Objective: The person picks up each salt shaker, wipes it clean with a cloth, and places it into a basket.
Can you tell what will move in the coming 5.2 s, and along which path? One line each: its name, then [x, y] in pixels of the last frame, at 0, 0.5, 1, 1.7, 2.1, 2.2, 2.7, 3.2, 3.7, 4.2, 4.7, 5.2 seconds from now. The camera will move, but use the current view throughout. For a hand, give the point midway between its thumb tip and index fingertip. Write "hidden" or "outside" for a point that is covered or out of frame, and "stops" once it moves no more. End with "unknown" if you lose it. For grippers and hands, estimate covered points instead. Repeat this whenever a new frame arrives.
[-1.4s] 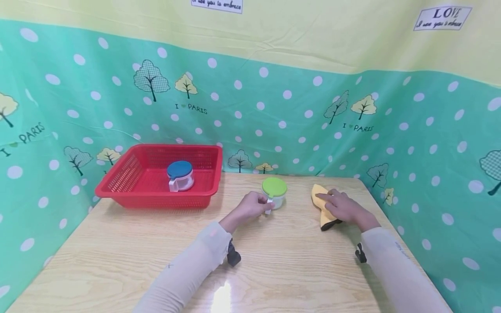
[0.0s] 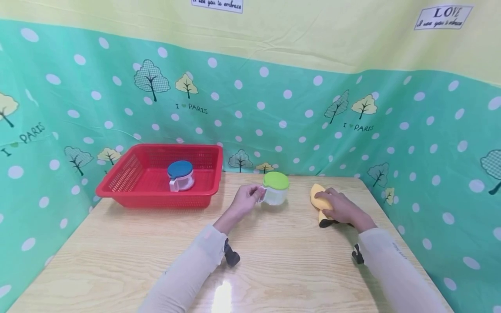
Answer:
salt shaker with green lid: [275, 189] [269, 181] [261, 174] [255, 168] [255, 169] [255, 168] [250, 168] [253, 168] [259, 170] [258, 169] [253, 166] [253, 165]
yellow cloth with black trim: [322, 203] [322, 201] [316, 196] [302, 187] [291, 184] [288, 184] [272, 183] [275, 182] [284, 181] [282, 182] [270, 185] [263, 186]
left hand: [262, 192] [254, 184] [246, 177] [239, 173] [239, 173] [239, 172] [238, 171] [240, 173] stops
right hand: [318, 205] [319, 203] [315, 198] [300, 190] [289, 189] [286, 190] [270, 193] [272, 192] [281, 190] [279, 192] [266, 196] [260, 197]

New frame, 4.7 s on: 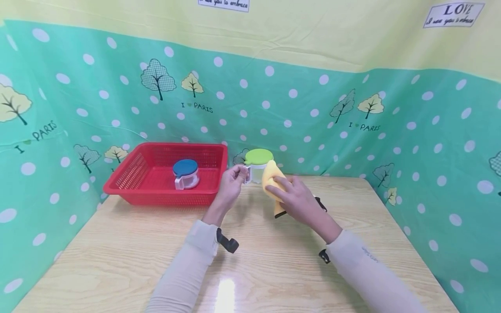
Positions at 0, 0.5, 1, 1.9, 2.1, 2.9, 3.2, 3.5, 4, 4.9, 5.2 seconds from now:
salt shaker with green lid: [258, 165] [258, 164] [259, 164] [262, 170] [263, 171] [272, 180] [269, 178] [270, 180] [267, 182] [271, 185] [267, 184]
yellow cloth with black trim: [275, 184] [268, 185] [270, 188] [287, 184] [289, 184] [294, 178] [294, 176] [298, 169] [288, 176] [288, 171] [285, 173]
left hand: [245, 170] [247, 171] [246, 171] [243, 174] [243, 175] [251, 182] [249, 181] [249, 182] stops
right hand: [270, 196] [264, 196] [269, 199] [284, 190] [288, 189] [290, 185] [292, 185] [296, 178] [286, 182] [289, 181] [285, 185]

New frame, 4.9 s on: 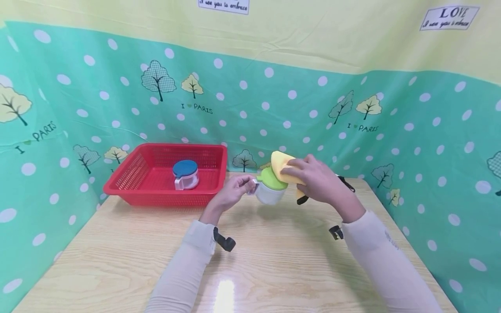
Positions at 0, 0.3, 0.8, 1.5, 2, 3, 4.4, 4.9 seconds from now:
salt shaker with green lid: [271, 185] [267, 185] [267, 186] [265, 189] [271, 187] [273, 193] [261, 174] [260, 171]
yellow cloth with black trim: [287, 171] [284, 173] [283, 176] [278, 180] [289, 175] [298, 184] [290, 191] [287, 199]
left hand: [252, 187] [252, 185] [252, 186] [252, 187] [252, 189] [249, 191] [240, 175] [239, 174]
right hand: [288, 181] [284, 185] [284, 188] [280, 190] [291, 183] [290, 180] [285, 193] [281, 200]

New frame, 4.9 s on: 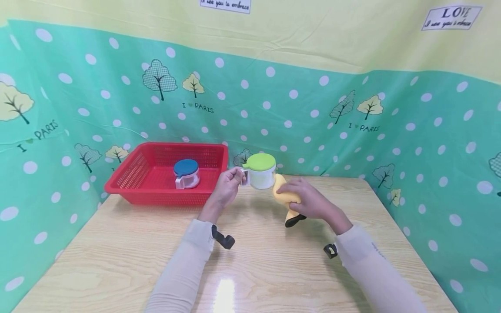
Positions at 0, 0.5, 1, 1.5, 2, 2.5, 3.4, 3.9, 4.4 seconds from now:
yellow cloth with black trim: [288, 198] [288, 199] [279, 199] [274, 201] [276, 194] [283, 189] [288, 179] [276, 186] [272, 187]
right hand: [282, 199] [284, 188] [277, 187] [271, 194] [272, 195] [282, 190] [288, 184] [273, 195] [269, 200]

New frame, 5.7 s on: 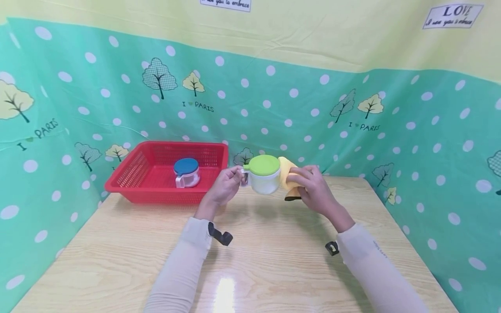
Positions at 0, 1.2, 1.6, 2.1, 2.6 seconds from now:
salt shaker with green lid: [264, 174] [269, 181] [263, 178] [232, 167] [194, 158]
yellow cloth with black trim: [290, 177] [292, 175] [296, 177] [303, 179] [308, 183]
left hand: [240, 175] [243, 180] [237, 179] [209, 172] [173, 166]
right hand: [291, 183] [294, 181] [299, 182] [304, 184] [309, 187]

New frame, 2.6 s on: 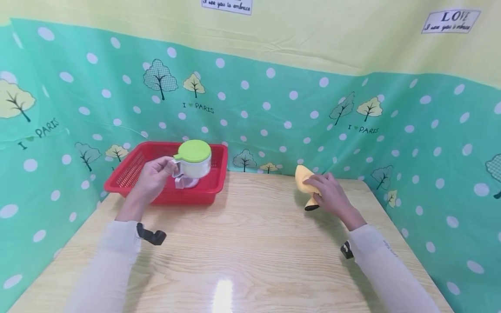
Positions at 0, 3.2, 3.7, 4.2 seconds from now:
salt shaker with green lid: [194, 158] hidden [161, 171] [161, 171]
yellow cloth with black trim: [308, 184] [317, 199] stops
right hand: [309, 188] [314, 198] stops

